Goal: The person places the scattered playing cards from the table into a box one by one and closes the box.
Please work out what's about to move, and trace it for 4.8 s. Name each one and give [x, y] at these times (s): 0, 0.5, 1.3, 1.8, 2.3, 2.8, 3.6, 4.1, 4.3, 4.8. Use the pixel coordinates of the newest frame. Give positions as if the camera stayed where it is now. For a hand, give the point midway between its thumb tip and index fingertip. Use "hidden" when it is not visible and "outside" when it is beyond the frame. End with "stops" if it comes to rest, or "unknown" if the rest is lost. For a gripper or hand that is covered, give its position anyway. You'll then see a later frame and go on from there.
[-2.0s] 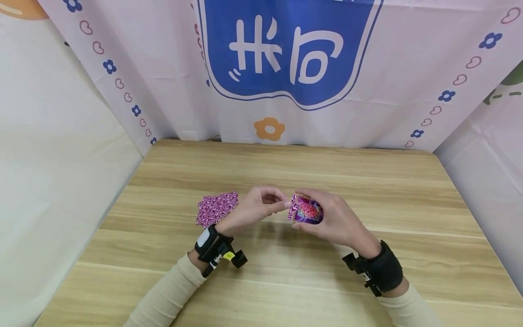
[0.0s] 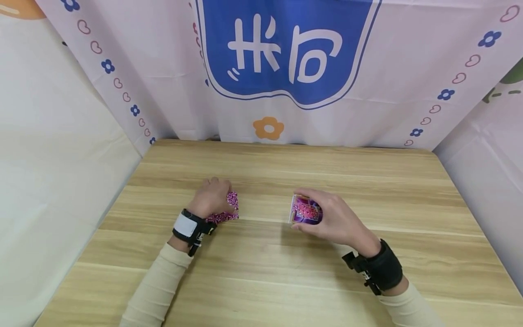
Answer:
pink patterned playing card: [229, 207] [230, 208] [274, 189] [279, 193] [282, 199] [286, 203] [291, 210] hidden hidden hidden
left hand: [226, 203] [229, 202] [268, 181] [272, 185] [276, 194] [277, 195] [282, 205] [282, 208] [282, 209] [259, 204]

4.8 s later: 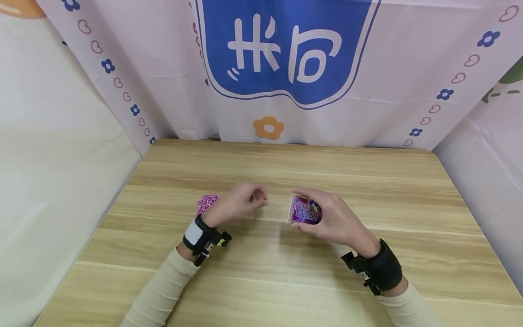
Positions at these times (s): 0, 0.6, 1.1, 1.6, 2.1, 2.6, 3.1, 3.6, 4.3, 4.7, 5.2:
pink patterned playing card: [208, 204] [213, 216] [215, 211] [218, 209] [240, 201] [261, 199] [276, 192] [282, 200] [285, 200] [289, 205] [290, 207]
left hand: [259, 203] [217, 210] [213, 210] [216, 208] [242, 199] [254, 192] [268, 183] [275, 192] [271, 192] [277, 201] [278, 203]

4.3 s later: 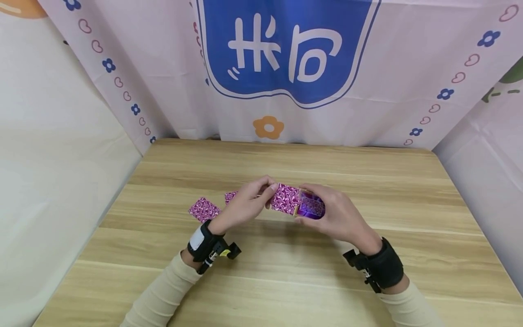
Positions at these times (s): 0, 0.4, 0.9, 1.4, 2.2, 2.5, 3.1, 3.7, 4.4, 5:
shiny purple card box: [311, 204] [309, 208] [308, 209] [306, 211] [307, 209] [306, 210] [307, 209] [311, 205] [313, 205] [303, 219]
pink patterned playing card: [285, 199] [289, 204] [290, 206] [291, 211] hidden hidden hidden hidden hidden hidden
pink patterned playing card: [231, 197] [231, 197] [231, 197] [231, 197] [231, 197] [243, 197] [257, 192] [277, 197] [280, 204] [274, 218]
left hand: [271, 191] [277, 200] [278, 202] [281, 206] [256, 198] [232, 199] [254, 194] [274, 196] [274, 206] [273, 221]
right hand: [291, 203] [287, 207] [287, 208] [284, 211] [286, 209] [285, 209] [287, 208] [291, 203] [292, 203] [282, 218]

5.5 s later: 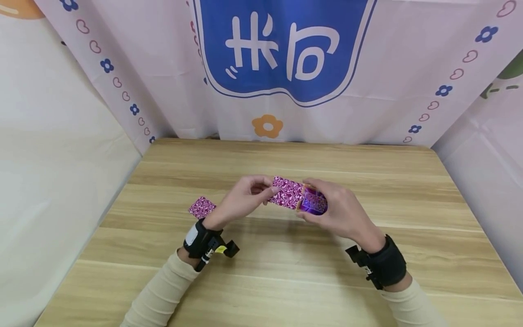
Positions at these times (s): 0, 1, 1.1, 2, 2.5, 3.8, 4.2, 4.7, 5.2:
pink patterned playing card: [287, 193] [294, 205] hidden hidden hidden hidden hidden hidden hidden
pink patterned playing card: [203, 209] [203, 209] [203, 209] [211, 215] [221, 207] [283, 189] [283, 190] [284, 199] [295, 186]
left hand: [270, 193] [282, 206] [282, 207] [224, 204] [215, 211] [276, 186] [277, 187] [287, 200] [287, 186]

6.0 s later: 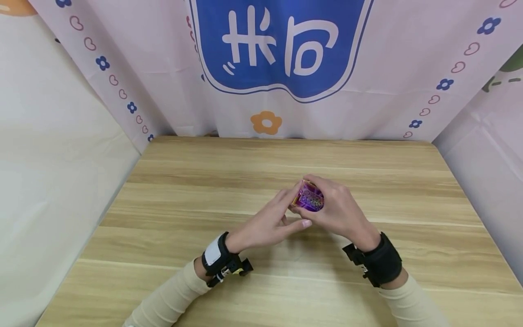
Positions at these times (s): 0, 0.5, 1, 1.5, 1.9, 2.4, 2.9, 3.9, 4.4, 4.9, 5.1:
shiny purple card box: [311, 197] [308, 194] [301, 193] [302, 190] [299, 193] [296, 200] [290, 201] [286, 198] stops
left hand: [299, 200] [300, 199] [285, 184] [281, 187] [283, 183] [282, 184] [280, 182] [289, 197] stops
right hand: [291, 196] [292, 191] [301, 180] [303, 180] [298, 184] [296, 179] [292, 190] [296, 186] stops

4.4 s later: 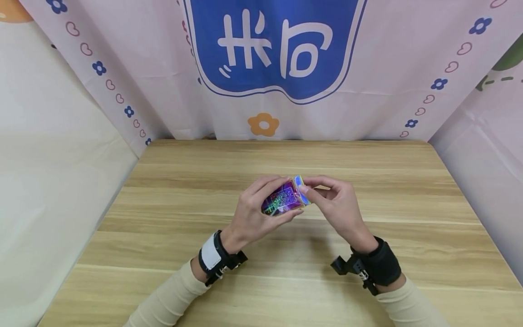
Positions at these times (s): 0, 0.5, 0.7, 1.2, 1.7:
right hand: [295, 186] [295, 187] [294, 188] [284, 194] [275, 206]

